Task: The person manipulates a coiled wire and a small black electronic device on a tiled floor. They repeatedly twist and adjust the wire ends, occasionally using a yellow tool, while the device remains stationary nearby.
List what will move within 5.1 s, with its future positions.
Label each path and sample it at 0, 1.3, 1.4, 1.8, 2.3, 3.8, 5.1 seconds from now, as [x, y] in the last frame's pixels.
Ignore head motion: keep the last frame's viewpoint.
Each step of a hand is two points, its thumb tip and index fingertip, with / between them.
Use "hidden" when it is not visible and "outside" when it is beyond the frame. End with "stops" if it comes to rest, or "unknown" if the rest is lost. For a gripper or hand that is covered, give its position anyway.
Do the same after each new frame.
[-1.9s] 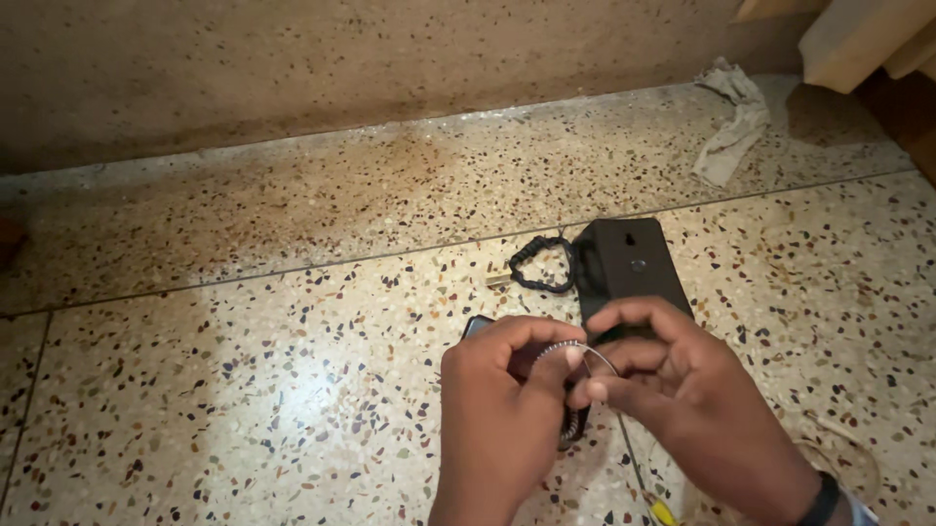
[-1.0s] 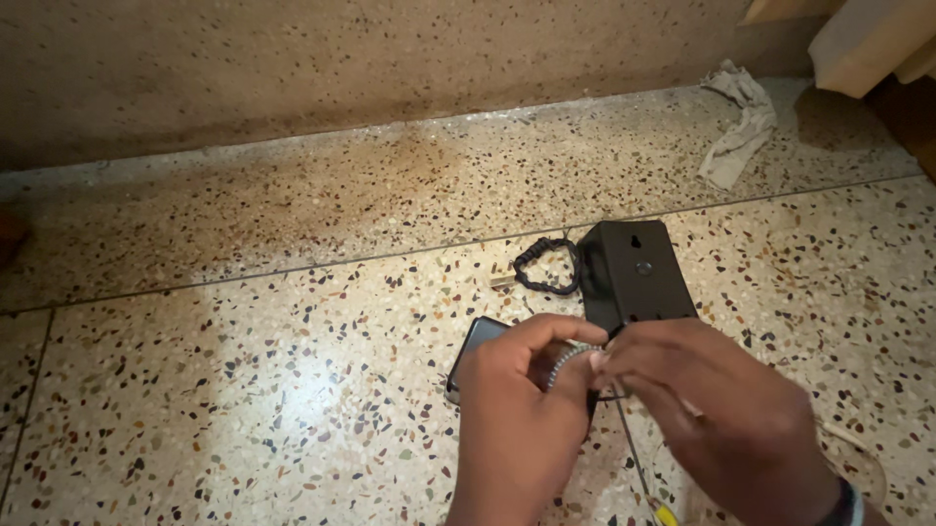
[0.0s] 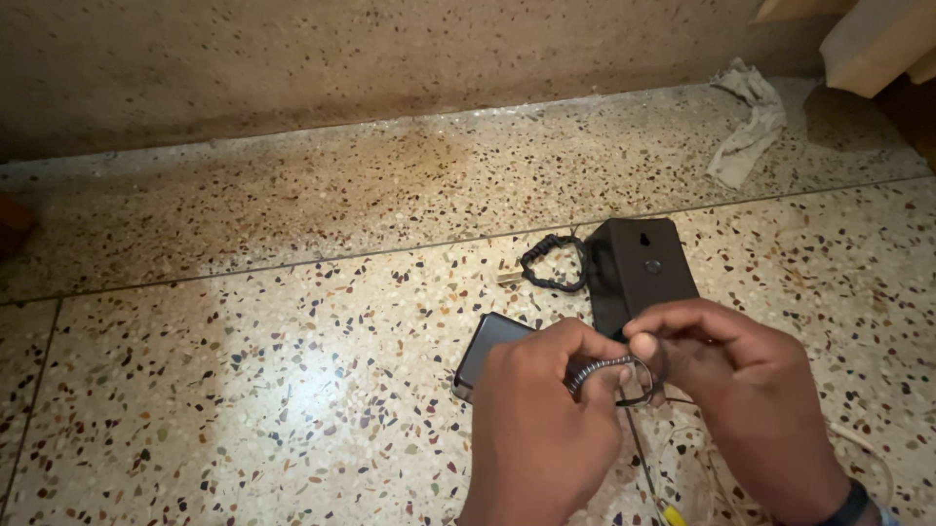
silver spiral wire cable protector: [594, 367] [572, 366] [580, 378] [578, 399] [598, 410] [595, 442] [626, 419]
thin black cable with yellow plug: [643, 397] [659, 434] [665, 438] [713, 468] [723, 456] [755, 403] [875, 381]
small black speaker: [512, 365] [592, 411] [599, 421] [602, 449] [563, 409] [606, 428] [594, 438]
left hand: [612, 373]/[612, 360] [593, 354]/[607, 335] [603, 362]/[615, 345] [600, 394]/[615, 375] [618, 413]/[630, 395] [598, 403]/[600, 385] [639, 419]/[660, 408]
right hand: [648, 349]/[641, 329] [648, 370]/[626, 365] [643, 376]/[630, 364] [709, 397]/[687, 415] [668, 502]/[683, 519] [798, 379]/[768, 400] [663, 446]/[667, 393]

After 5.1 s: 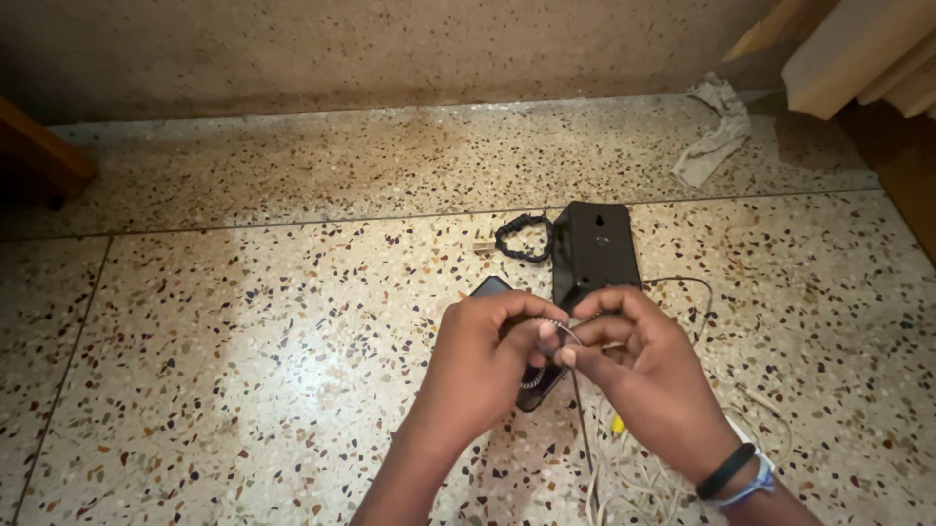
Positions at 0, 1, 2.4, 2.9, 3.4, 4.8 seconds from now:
silver spiral wire cable protector: [538, 330] [553, 326] [528, 306] [482, 294] [478, 310] [503, 330]
thin black cable with yellow plug: [708, 300] [611, 342] [575, 322] [593, 316] [641, 315] [673, 335]
small black speaker: [515, 345] [509, 327] [525, 354] [505, 340] stops
left hand: [543, 325]/[563, 321] [553, 332]/[558, 328] [519, 297]/[528, 287] [490, 294]/[496, 284] [494, 299]/[494, 291] [511, 316]/[510, 312]
right hand: [565, 353]/[576, 317] [584, 322]/[583, 304] [578, 323]/[551, 316] [621, 319]/[618, 347] [683, 335]/[694, 344] [670, 405]/[658, 403]

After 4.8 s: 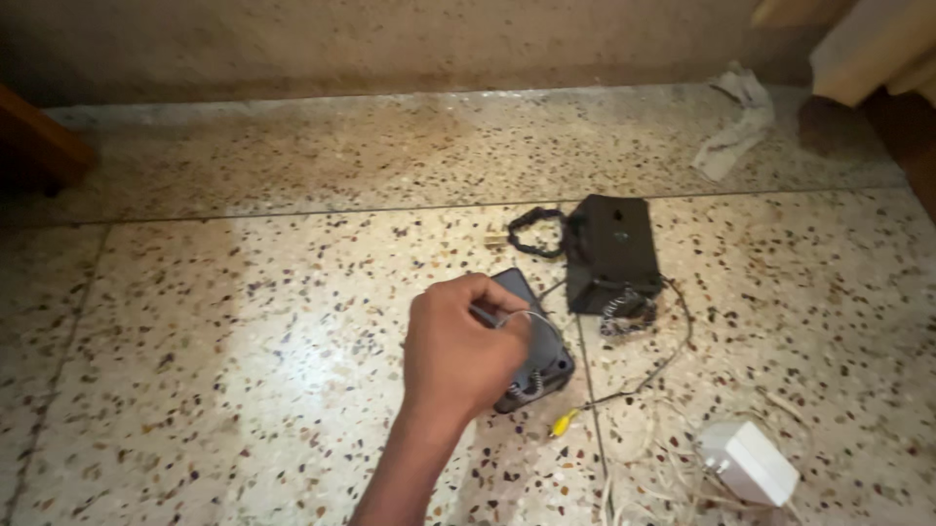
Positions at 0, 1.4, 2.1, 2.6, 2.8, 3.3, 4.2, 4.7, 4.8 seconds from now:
thin black cable with yellow plug: [687, 333] [676, 313] [664, 320] [649, 334] [652, 331] [655, 330] [656, 320] [671, 337] [671, 334]
left hand: [517, 318]/[515, 314] [509, 323]/[508, 318] [506, 326]/[504, 319] [507, 327]/[506, 322] [504, 334]/[505, 328] [501, 333]/[503, 327] [513, 325]/[514, 321] [522, 326]/[521, 329] [527, 320]/[525, 325]
right hand: [684, 406]/[673, 404] [648, 373]/[642, 371] [638, 349]/[633, 378] [626, 350]/[623, 381] [627, 346]/[625, 378] [634, 355]/[634, 361] [624, 353]/[631, 356] [531, 368]/[539, 315] [536, 356]/[546, 310]

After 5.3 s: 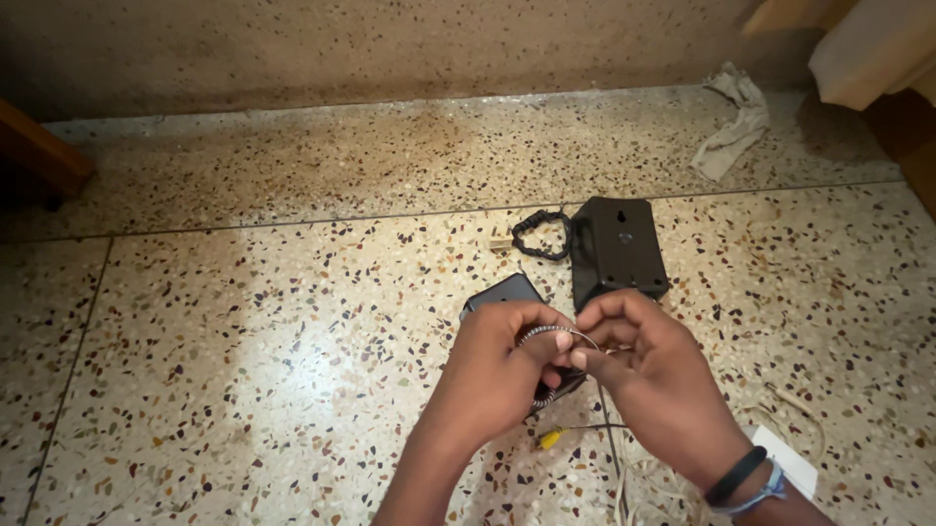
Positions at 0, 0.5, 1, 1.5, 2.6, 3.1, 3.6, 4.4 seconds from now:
silver spiral wire cable protector: [537, 332] [532, 331] [536, 333] [556, 337] [539, 318] [514, 306] [509, 309] [496, 310]
thin black cable with yellow plug: [629, 409] [612, 407] [606, 369] [621, 359] [600, 341] [601, 348] [643, 372] [682, 333]
small black speaker: [522, 336] [520, 335] [519, 342] [520, 342] [530, 371] [528, 365] stops
left hand: [562, 336]/[573, 345] [551, 329]/[559, 346] [558, 329]/[571, 344] [569, 341]/[567, 336] [544, 320]/[556, 311] [531, 309]/[544, 304] [526, 310]/[536, 308] [513, 310]/[520, 302]
right hand: [574, 355]/[578, 327] [574, 370]/[574, 325] [594, 334]/[591, 317] [605, 320]/[599, 306] [598, 340]/[568, 322] [631, 307]/[622, 327] [593, 423]/[615, 435] [562, 400]/[568, 412]

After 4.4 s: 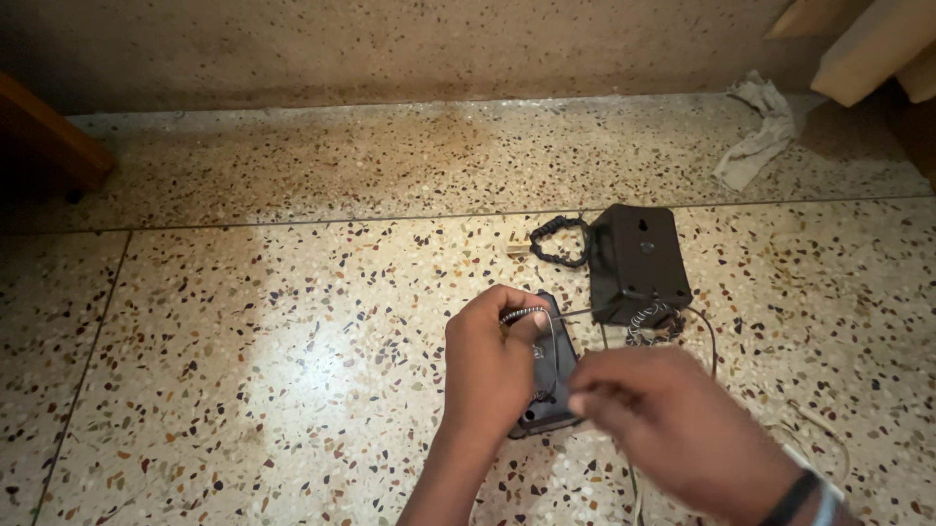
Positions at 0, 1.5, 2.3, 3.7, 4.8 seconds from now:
silver spiral wire cable protector: [518, 314] [550, 334] [547, 339] [566, 338] [572, 341]
thin black cable with yellow plug: [711, 343] [631, 444] [593, 374] [637, 422] [639, 405]
left hand: [535, 315]/[542, 307] [558, 333]/[571, 333] [539, 330]/[549, 335] [572, 344]/[564, 318] [563, 340]/[583, 330]
right hand: [584, 408]/[590, 421] [570, 356]/[580, 327] [569, 367]/[567, 326] [616, 342]/[603, 329] [620, 343]/[604, 348]

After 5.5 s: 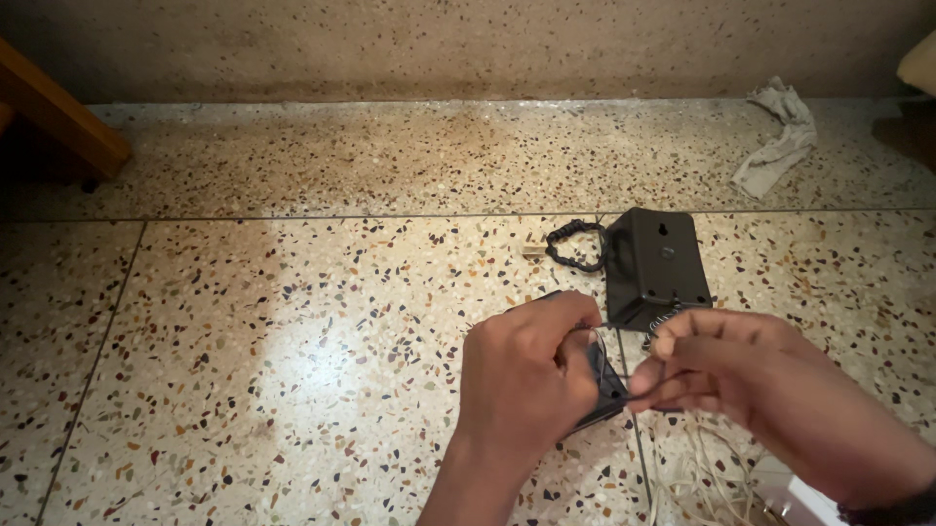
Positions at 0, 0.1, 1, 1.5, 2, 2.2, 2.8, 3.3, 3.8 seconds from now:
silver spiral wire cable protector: [588, 345] [588, 345] [573, 333] [576, 334] [571, 333] [574, 335] [576, 343] [592, 366] [589, 375]
thin black cable with yellow plug: [643, 387] [651, 380] [727, 299] [775, 268] [710, 346] [660, 345] [669, 348] [730, 353] [636, 369]
left hand: [577, 331]/[590, 319] [576, 328]/[590, 319] [562, 323]/[575, 314] [566, 326]/[582, 319] [567, 336]/[577, 327] [580, 338]/[580, 329] [588, 345]/[613, 347] [572, 342]/[581, 335] [577, 348]/[581, 343]
right hand: [672, 341]/[660, 365] [688, 347]/[679, 368] [771, 277]/[780, 313] [786, 273]/[809, 251] [670, 328]/[697, 235] [600, 372]/[606, 328] [616, 362]/[606, 356] [607, 370]/[606, 329] [618, 368]/[612, 344]

